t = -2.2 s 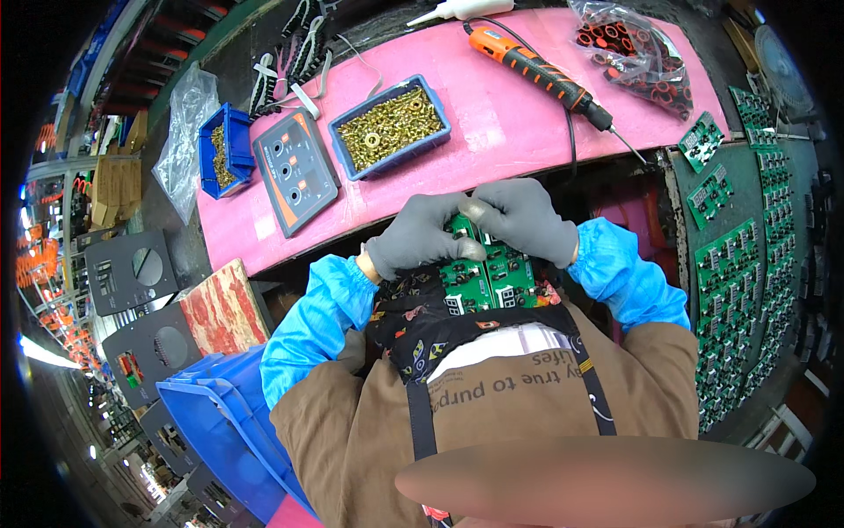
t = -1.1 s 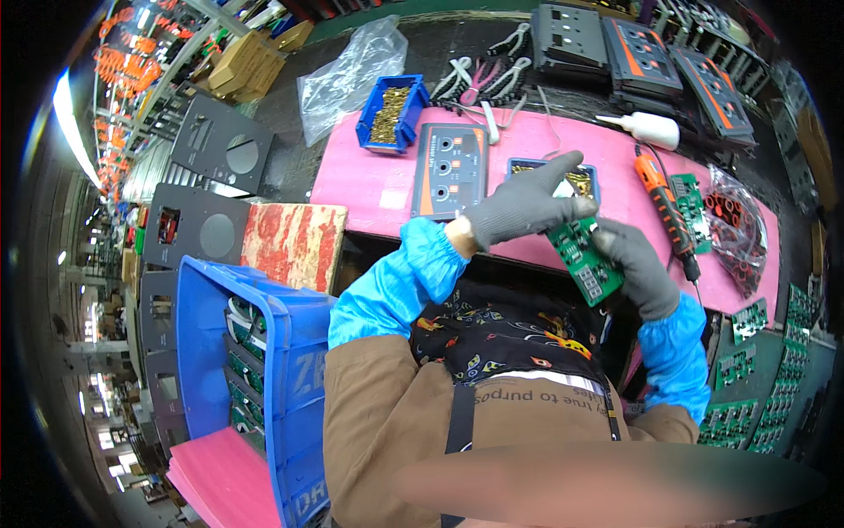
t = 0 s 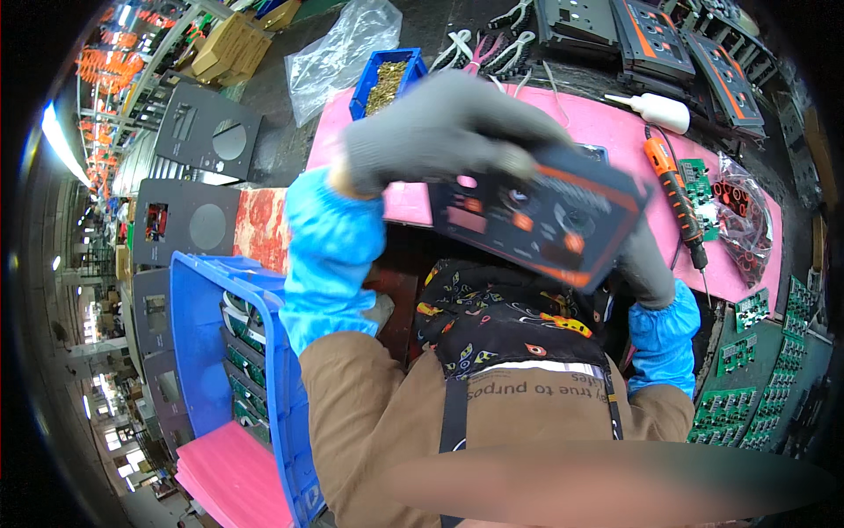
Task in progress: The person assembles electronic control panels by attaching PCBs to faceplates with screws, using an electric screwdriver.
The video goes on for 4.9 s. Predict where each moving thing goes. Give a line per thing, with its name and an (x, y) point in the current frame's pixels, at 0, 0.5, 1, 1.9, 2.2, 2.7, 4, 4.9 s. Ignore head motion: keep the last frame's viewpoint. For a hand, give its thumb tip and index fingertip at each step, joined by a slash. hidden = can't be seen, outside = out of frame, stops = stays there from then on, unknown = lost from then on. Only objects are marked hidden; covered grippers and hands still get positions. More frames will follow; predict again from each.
grey and orange control faceplate: (538, 214) (563, 268) (570, 271) (577, 295) (587, 278) (588, 209) (576, 183) (576, 183)
orange electric screwdriver: (675, 198) (675, 198) (675, 198) (675, 198) (675, 198) (675, 198) (671, 181) (757, 246)
left hand: (528, 168)/(554, 141) (592, 253)/(608, 243) (604, 255)/(624, 242) (620, 270)/(646, 246) (575, 233)/(587, 198) (530, 174)/(548, 137) (402, 89)/(399, 70) (409, 60)/(426, 64)
right hand: (607, 225)/(593, 191) (576, 277)/(562, 244) (593, 287)/(575, 252) (600, 282)/(593, 262) (648, 303)/(602, 264) (649, 287)/(629, 259) (677, 207)/(690, 174) (771, 257)/(775, 201)

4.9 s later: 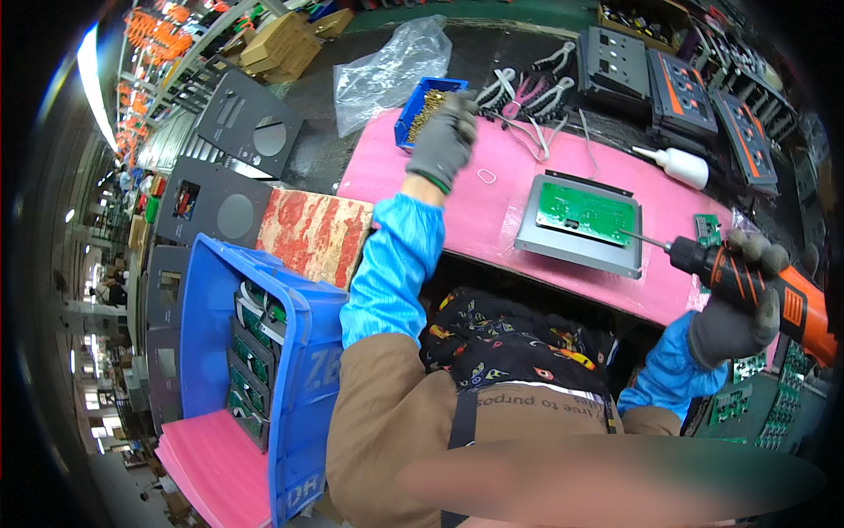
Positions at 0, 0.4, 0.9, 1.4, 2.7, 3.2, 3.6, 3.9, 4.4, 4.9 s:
orange electric screwdriver: (754, 290) (745, 272) (747, 282) (755, 275) (721, 134) (771, 213) (757, 248) (759, 263) (755, 205) (747, 196)
left hand: (451, 92)/(466, 98) (581, 170)/(595, 188) (589, 177)/(608, 197) (598, 178)/(608, 204) (588, 182)/(597, 181) (599, 173)/(610, 182) (586, 156)/(606, 187) (585, 159)/(607, 189) (587, 182)/(591, 161) (592, 171)/(598, 172)
right hand: (767, 299)/(775, 248) (748, 282)/(760, 218) (750, 297)/(776, 223) (760, 278)/(757, 233) (686, 128)/(690, 126) (756, 188)/(778, 144) (751, 240)/(773, 185) (749, 259)/(757, 194) (726, 192)/(735, 169) (708, 189)/(728, 151)

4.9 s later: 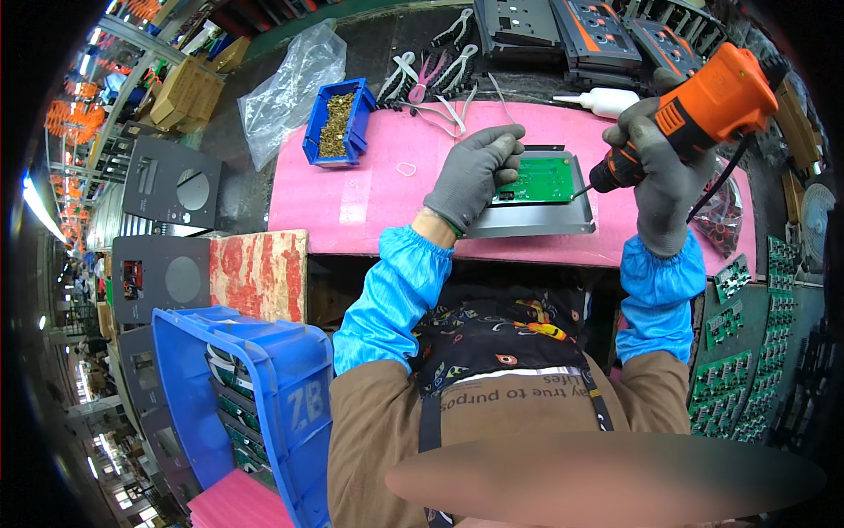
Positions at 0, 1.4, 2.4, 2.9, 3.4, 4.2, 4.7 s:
orange electric screwdriver: (686, 121) (690, 153) (549, 51) (455, 31) (489, 12) (704, 155) (639, 105)
left hand: (509, 136)/(518, 134) (484, 138)/(504, 148) (503, 179)/(524, 182) (512, 178)/(526, 166) (485, 182)/(494, 182) (445, 157)/(460, 170) (439, 145)/(452, 147)
right hand: (639, 124)/(653, 78) (678, 146)/(697, 69) (504, 64)/(518, 25) (418, 66)/(433, 53) (442, 83)/(470, 16) (576, 158)/(607, 142) (586, 105)/(602, 34)

